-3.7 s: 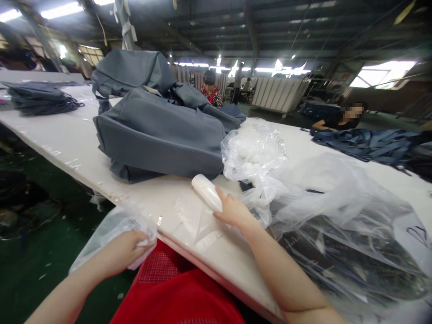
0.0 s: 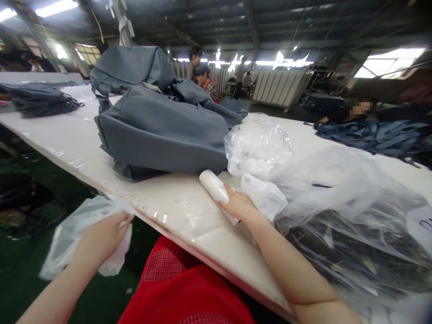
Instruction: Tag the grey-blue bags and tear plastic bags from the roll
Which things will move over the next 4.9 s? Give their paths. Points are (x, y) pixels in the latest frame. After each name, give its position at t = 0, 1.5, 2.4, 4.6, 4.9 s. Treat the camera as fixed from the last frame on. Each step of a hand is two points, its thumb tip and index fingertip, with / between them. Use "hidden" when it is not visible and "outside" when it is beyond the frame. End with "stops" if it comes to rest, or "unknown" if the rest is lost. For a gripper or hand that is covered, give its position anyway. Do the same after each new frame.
white roll of plastic bags: (218, 193) (227, 200) (246, 193) stops
bunch of thin white plastic scraps: (88, 232) (182, 228) (184, 226) (193, 231) (225, 199)
left hand: (140, 218)/(141, 216) (200, 195)/(194, 189) (199, 193)/(197, 186) unknown
right hand: (220, 201)/(227, 184) (228, 199)/(241, 205) (254, 169)/(254, 180) (194, 278)/(185, 212) (222, 203)/(217, 200)

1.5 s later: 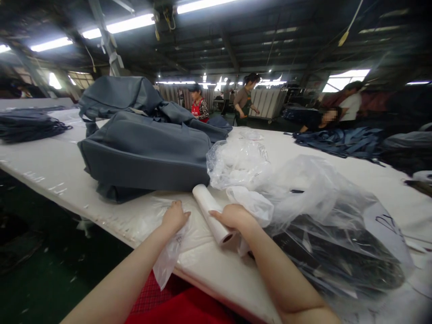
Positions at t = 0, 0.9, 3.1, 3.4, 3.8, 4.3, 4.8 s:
white roll of plastic bags: (212, 214) (222, 206) stops
bunch of thin white plastic scraps: (169, 249) (170, 246) (172, 250) (201, 214) (239, 141) hidden hidden
crumpled white printed plastic bags: (252, 204) (243, 210) (242, 204) stops
right hand: (212, 213)/(227, 218) (231, 182)/(233, 193) (171, 303)/(164, 231) (200, 218)/(194, 215) (246, 142)/(248, 137) (221, 178)/(224, 175) (192, 225)/(190, 208)

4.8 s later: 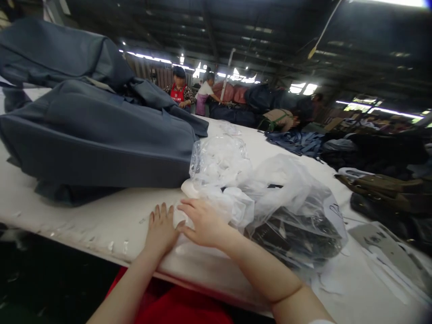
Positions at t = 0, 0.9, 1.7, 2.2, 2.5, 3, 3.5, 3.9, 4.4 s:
crumpled white printed plastic bags: (231, 205) (239, 217) (210, 222) (178, 224) (171, 255) (143, 298) (165, 293) (160, 294) (139, 252)
left hand: (181, 222)/(171, 208) (187, 236)/(176, 211) unknown
right hand: (182, 228)/(178, 209) (251, 202)/(242, 197) (224, 210)/(227, 214) (206, 200)/(203, 210) (218, 204)/(212, 186) (190, 268)/(192, 268) (181, 266)/(190, 271) (187, 238)/(188, 248) (226, 189)/(225, 197)

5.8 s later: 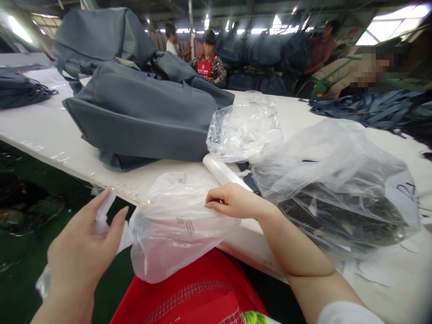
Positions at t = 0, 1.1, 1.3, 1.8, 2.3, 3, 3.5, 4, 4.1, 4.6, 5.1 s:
crumpled white printed plastic bags: (169, 238) (191, 245) (191, 245) (153, 226) (157, 238) (103, 251) (26, 304) outside (16, 320) (118, 272) (125, 238)
torn translucent plastic piece: hidden hidden hidden (218, 186) (208, 200) (175, 188) (175, 188) (175, 188) (175, 188) hidden hidden
left hand: (124, 208)/(105, 188) (181, 221)/(181, 234) (180, 220)/(180, 235) unknown
right hand: (209, 206)/(207, 209) (200, 210)/(212, 218) (203, 208)/(214, 216) (245, 165)/(251, 177) (221, 175)/(223, 187) (188, 199)/(185, 192) (114, 208)/(96, 200) (128, 196)/(147, 210) (124, 207)/(145, 217) (130, 225)/(141, 220) (129, 190)/(142, 199)

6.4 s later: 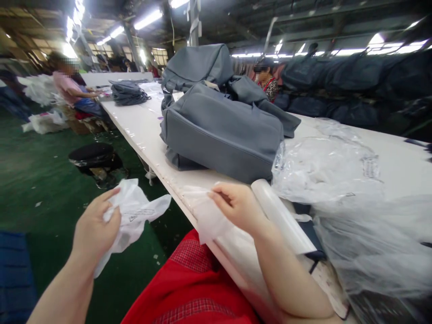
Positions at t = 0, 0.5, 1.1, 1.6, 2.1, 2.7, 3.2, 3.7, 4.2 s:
crumpled white printed plastic bags: (130, 216) (159, 286) (126, 280) (82, 263) (83, 258) (167, 235) (154, 236) (154, 252) (144, 233)
torn translucent plastic piece: (211, 216) (236, 214) (236, 214) hidden hidden hidden hidden hidden hidden
left hand: (120, 209)/(117, 217) (180, 250)/(181, 238) (118, 260)/(117, 266) (104, 234)/(89, 221) unknown
right hand: (209, 194)/(208, 200) (170, 248)/(167, 245) (195, 218)/(182, 212) (203, 205)/(197, 208) (196, 210)/(192, 214) (195, 212)/(190, 214) (192, 205)/(189, 206) (181, 225)/(195, 233) (215, 185)/(217, 197)

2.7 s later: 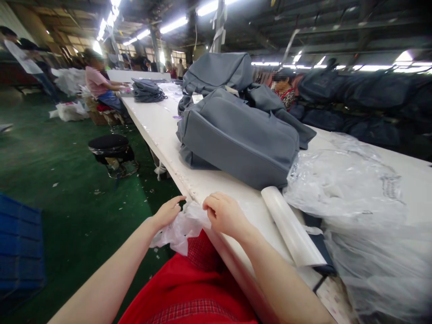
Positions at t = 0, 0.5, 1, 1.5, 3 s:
crumpled white printed plastic bags: (179, 228) (168, 227) (171, 240) (163, 221) (148, 248)
torn translucent plastic piece: hidden hidden hidden (226, 210) (211, 226)
left hand: (178, 208)/(186, 200) (177, 208)/(179, 212) (179, 214)/(177, 224) (143, 197)/(144, 201) (174, 212)/(165, 192)
right hand: (209, 209)/(204, 211) (207, 202)/(203, 202) (198, 219)/(209, 228) (234, 185)/(234, 197) (220, 201)/(221, 205)

